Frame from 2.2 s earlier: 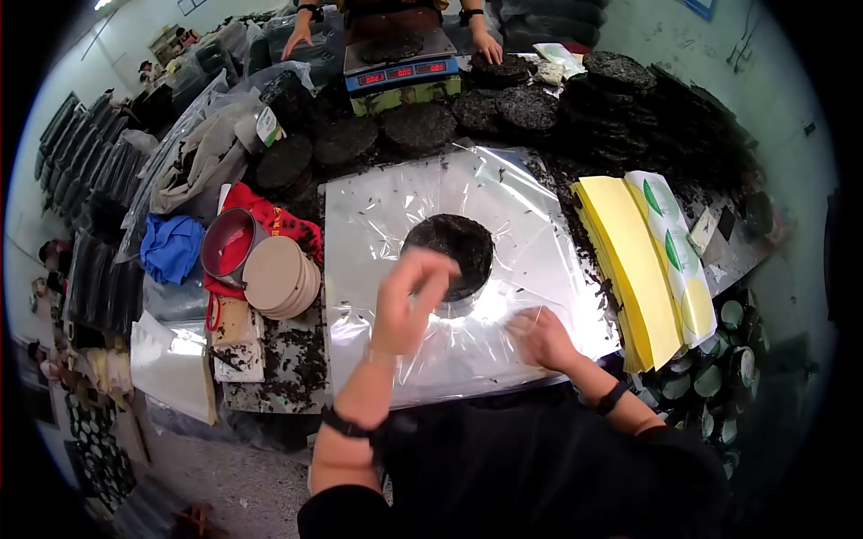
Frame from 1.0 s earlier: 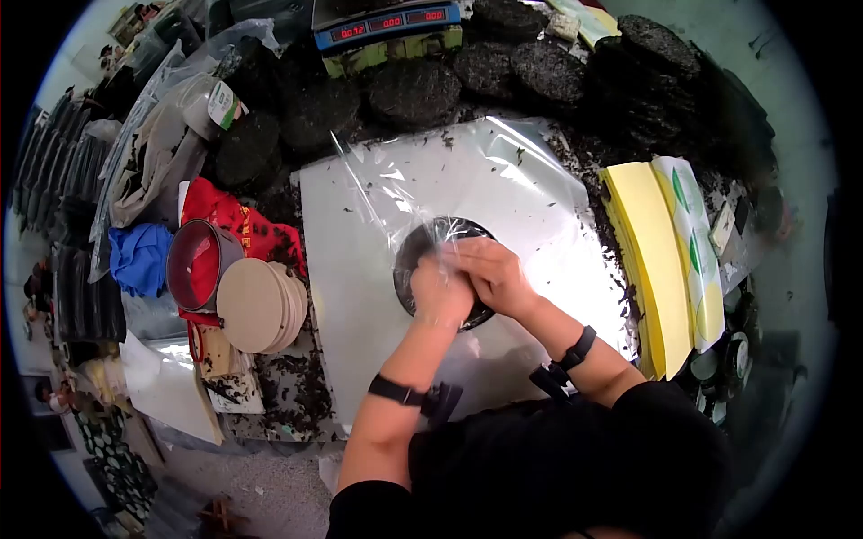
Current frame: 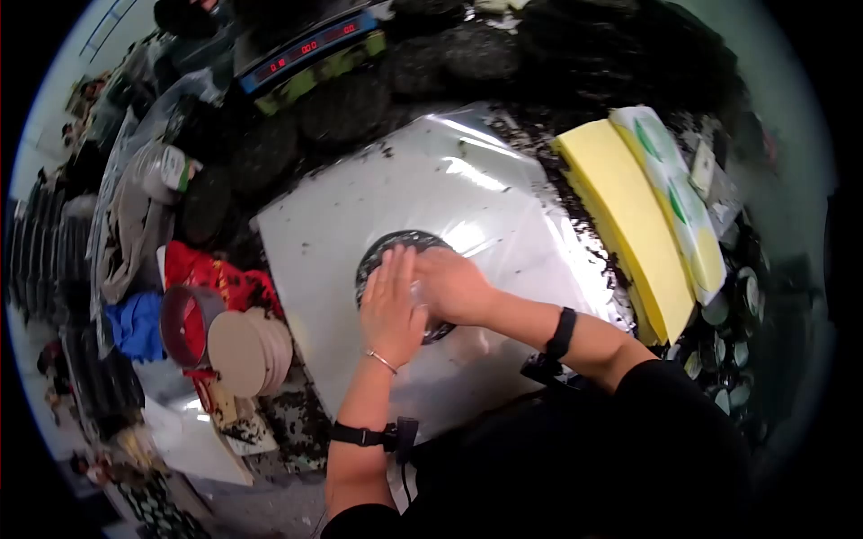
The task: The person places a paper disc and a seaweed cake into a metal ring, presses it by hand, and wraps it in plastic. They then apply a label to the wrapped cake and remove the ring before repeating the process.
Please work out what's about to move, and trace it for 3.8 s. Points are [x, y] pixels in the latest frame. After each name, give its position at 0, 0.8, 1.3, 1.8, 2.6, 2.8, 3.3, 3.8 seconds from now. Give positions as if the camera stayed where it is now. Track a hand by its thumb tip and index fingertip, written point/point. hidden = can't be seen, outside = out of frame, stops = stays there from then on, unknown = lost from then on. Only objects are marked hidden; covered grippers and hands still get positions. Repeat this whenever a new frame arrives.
metal ring mold: [409, 287] [409, 287] [409, 287] [409, 287] [410, 347] [435, 371] [543, 352] [640, 391]
round seaweed cake: [409, 286] [428, 288] [426, 288] [388, 296] [374, 385] [414, 413] [427, 372] hidden
clear plastic sheet: [409, 286] [413, 287] [413, 288] [410, 290] [398, 360] [431, 378] [424, 344] hidden
round green label: [685, 205] [689, 199] [773, 199] [408, 288] [389, 368] [428, 381] [423, 347] hidden
left hand: [413, 304]/[402, 252] [420, 305]/[428, 267] [426, 296]/[419, 260] [433, 306]/[426, 278] [308, 317]/[337, 294] [347, 333]/[400, 307] [402, 357]/[361, 353] [656, 470]/[675, 439]
right hand: [420, 300]/[406, 278] [669, 218]/[673, 205] [788, 228]/[785, 222] [450, 333]/[431, 289] [433, 429]/[391, 418] [442, 408]/[408, 391] [468, 346]/[454, 309] [679, 373]/[639, 370]

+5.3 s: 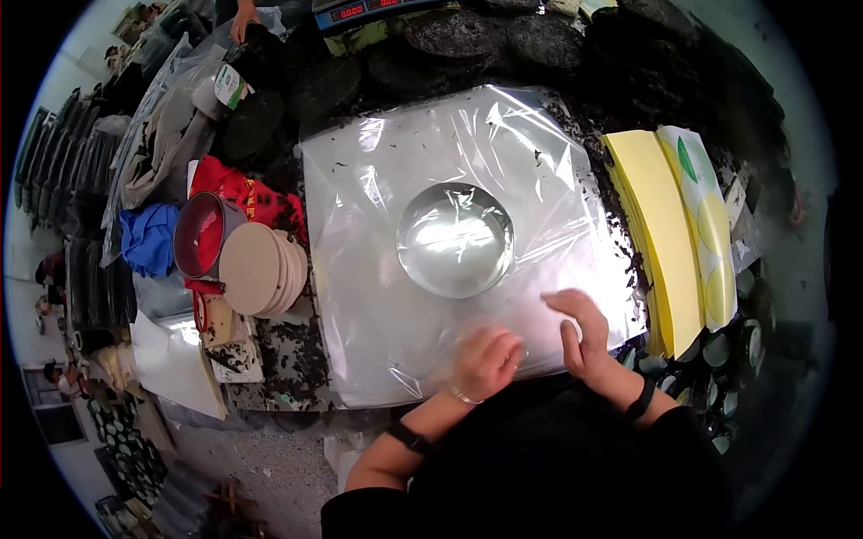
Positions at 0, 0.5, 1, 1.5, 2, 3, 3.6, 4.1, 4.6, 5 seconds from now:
brown paper disc: [251, 268] [251, 268] [221, 267] [454, 235] hidden hidden hidden hidden hidden hidden
round seaweed cake: [452, 36] [452, 36] [446, 29] [512, 73] [459, 235] [443, 204] [453, 246] hidden hidden hidden
round seaweed cake: hidden hidden hidden [438, 35] [438, 35] [430, 37] [440, 146] [452, 234] [458, 227] [463, 243]
left hand: [518, 346]/[515, 333] [287, 292]/[221, 288] [214, 301]/[202, 287] [481, 285]/[478, 267] [456, 286]/[428, 212] [442, 207]/[444, 172] [300, 194]/[327, 159] [479, 241]/[487, 200] [461, 257]/[458, 224] [480, 260]/[469, 223]
right hand: [555, 324]/[551, 302] [555, 278]/[552, 267] [433, 53]/[429, 34] [596, 195]/[579, 160] [480, 281]/[444, 208] [482, 72]/[439, 36] [503, 198]/[457, 170] [493, 291]/[483, 252] [469, 255]/[467, 240] [528, 179]/[556, 136]

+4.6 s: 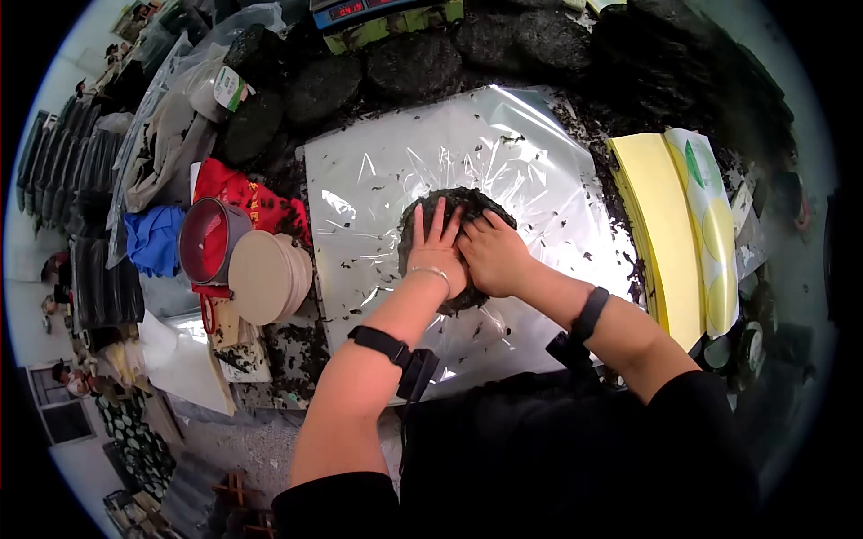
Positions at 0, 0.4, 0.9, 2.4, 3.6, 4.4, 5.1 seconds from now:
clear plastic sheet: [458, 249] [458, 249] [461, 247] [442, 236] [442, 265] [458, 267] [459, 271]
round seaweed cake: [457, 249] [463, 261] [460, 259] [417, 211] [555, 258] [515, 220] [410, 240]
round green label: [699, 162] [699, 162] [699, 162] [699, 162] [699, 162] [752, 188] [451, 270]
left hand: [463, 263]/[461, 230] [482, 267]/[472, 228] [480, 264]/[470, 222] [452, 242]/[400, 171] [480, 292]/[484, 237] [489, 287]/[482, 232] [441, 340]/[440, 303]
right hand: [471, 263]/[470, 248] [530, 194]/[560, 148] [581, 236]/[576, 226] [455, 279]/[451, 255] [545, 275]/[532, 246] [761, 212]/[747, 194] [435, 272]/[416, 233]

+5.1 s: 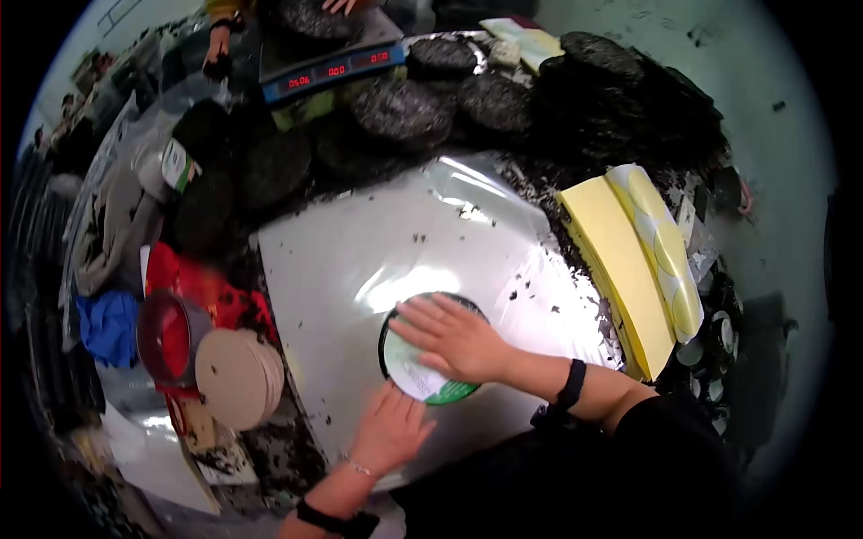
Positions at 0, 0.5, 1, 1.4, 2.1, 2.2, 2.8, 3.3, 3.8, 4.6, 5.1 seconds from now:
metal ring mold: [436, 349] [442, 359] [604, 392] [646, 407] [607, 364] [504, 352] [432, 308] stops
clear plastic sheet: [436, 349] [447, 364] [490, 350] hidden hidden hidden hidden hidden hidden hidden hidden
round seaweed cake: [436, 349] [447, 364] [490, 350] hidden hidden hidden hidden hidden hidden hidden hidden
round green label: [434, 352] [449, 367] [486, 345] hidden hidden hidden hidden hidden hidden hidden hidden
clear plastic sheet: hidden hidden hidden [553, 453] [480, 338] [472, 319] [425, 317] stops
brown paper disc: [232, 379] [232, 379] [232, 379] [232, 379] [232, 379] [232, 379] [232, 379] [233, 379] [422, 304] hidden hidden
round seaweed cake: [401, 112] [401, 112] [401, 112] [401, 112] [401, 112] [401, 112] [401, 112] [401, 112] [417, 88] [417, 310] [430, 305]
left hand: [437, 420]/[429, 385] [387, 337]/[393, 318] [512, 367]/[475, 344] [737, 499]/[783, 428] [432, 331]/[431, 351] [441, 318]/[434, 347] [362, 401]/[339, 392] [268, 415]/[240, 392] [443, 345]/[437, 319] [435, 349]/[400, 278] [423, 291]/[409, 248]
right hand: [420, 356]/[395, 321] [459, 437]/[423, 415] [571, 361]/[552, 336] [684, 390]/[667, 396] [597, 420]/[587, 405] [517, 414]/[506, 400] [517, 400]/[500, 377] [420, 160]/[408, 124] [448, 122]/[432, 87] [446, 336]/[406, 278] [429, 251]/[416, 250]

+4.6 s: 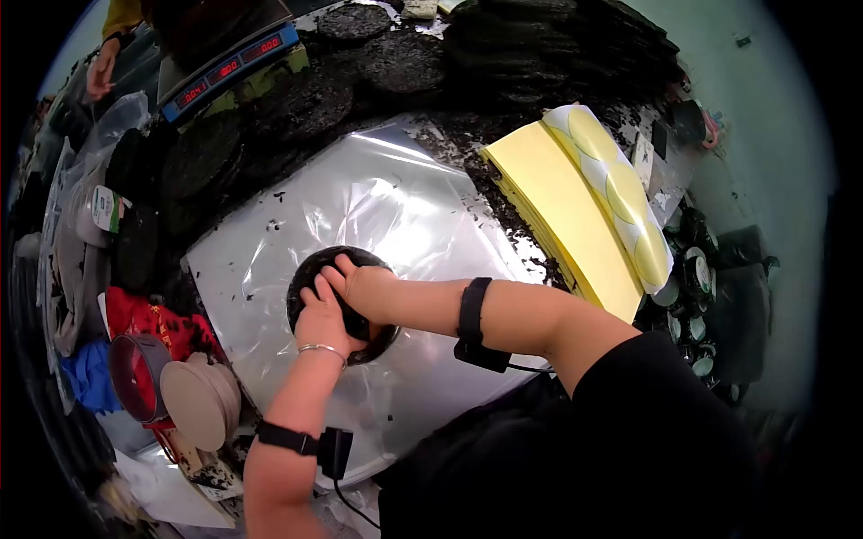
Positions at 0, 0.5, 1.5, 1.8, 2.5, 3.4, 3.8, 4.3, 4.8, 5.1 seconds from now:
metal ring mold: [345, 306] [340, 302] hidden hidden [356, 331] stops
clear plastic sheet: [361, 299] [361, 299] [361, 299] [361, 299] [361, 299] [362, 297] [335, 286] [323, 282] [336, 312] [375, 342]
round seaweed cake: [305, 102] [305, 102] [343, 313] [342, 310] [351, 304] [343, 322] [345, 323] [343, 335] stops
left hand: [367, 343]/[316, 277] [331, 292]/[307, 251] [176, 399]/[187, 323] [368, 316]/[360, 271] [379, 319]/[366, 276] [374, 349]/[359, 330] [398, 418]/[340, 411] [352, 307]/[347, 301] [318, 329]/[268, 293] [354, 354]/[351, 343]
right hand: [376, 327]/[323, 274] [335, 245]/[326, 245] [401, 345]/[346, 358] [393, 363]/[356, 351] [368, 317]/[364, 306] [493, 395]/[493, 387] [368, 382]/[364, 353] [358, 317]/[340, 275] [358, 337]/[341, 320] [357, 348]/[331, 307]

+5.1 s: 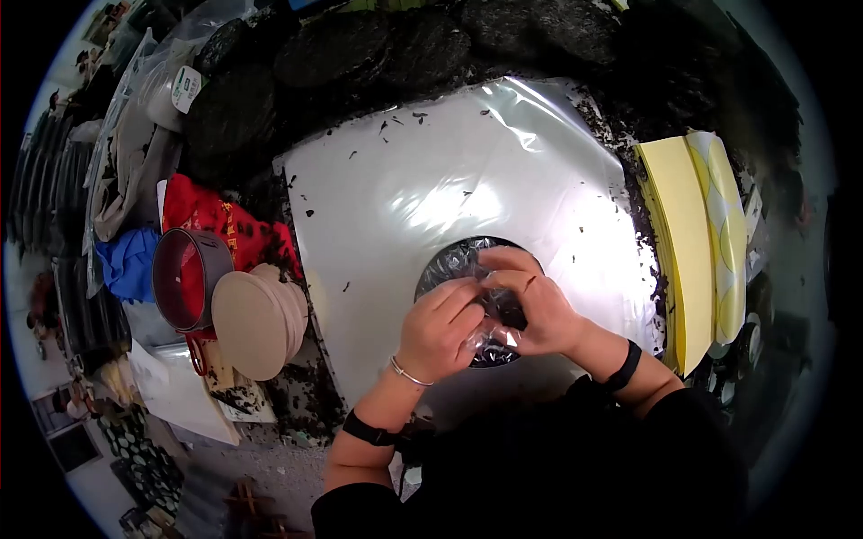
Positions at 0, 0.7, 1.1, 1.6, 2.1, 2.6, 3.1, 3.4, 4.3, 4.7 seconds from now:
metal ring mold: [479, 303] [479, 303] [479, 303] [479, 303] [479, 303] [479, 303] [479, 303] [479, 303] [525, 380] [606, 323]
clear plastic sheet: [479, 303] [441, 271] [430, 274] [430, 278] [436, 278] [472, 282] [480, 298] [471, 308] [516, 297] [514, 257]
round seaweed cake: [479, 303] [495, 304] [497, 305] [504, 307] [500, 307] [491, 308] [477, 316] [464, 343] [524, 372] [517, 336]
round green label: hidden hidden [748, 318] [742, 309] [745, 313] [694, 261] [470, 330] [459, 361] [525, 390] [513, 339]
left hand: [483, 320]/[484, 307] [494, 315]/[508, 272] [501, 318]/[507, 275] [511, 330]/[510, 274] [508, 329]/[511, 274] [512, 322]/[499, 273] [494, 369]/[492, 332] [424, 328]/[407, 294] [510, 386]/[519, 343] [515, 395]/[438, 376]
right hand: [488, 314]/[488, 264] [669, 328]/[688, 287] [693, 350]/[685, 340] [741, 316]/[741, 318] [722, 325]/[728, 317] [658, 312]/[664, 291] [464, 328]/[435, 295] [440, 376]/[416, 329] [490, 392]/[480, 351] [554, 236]/[576, 202]

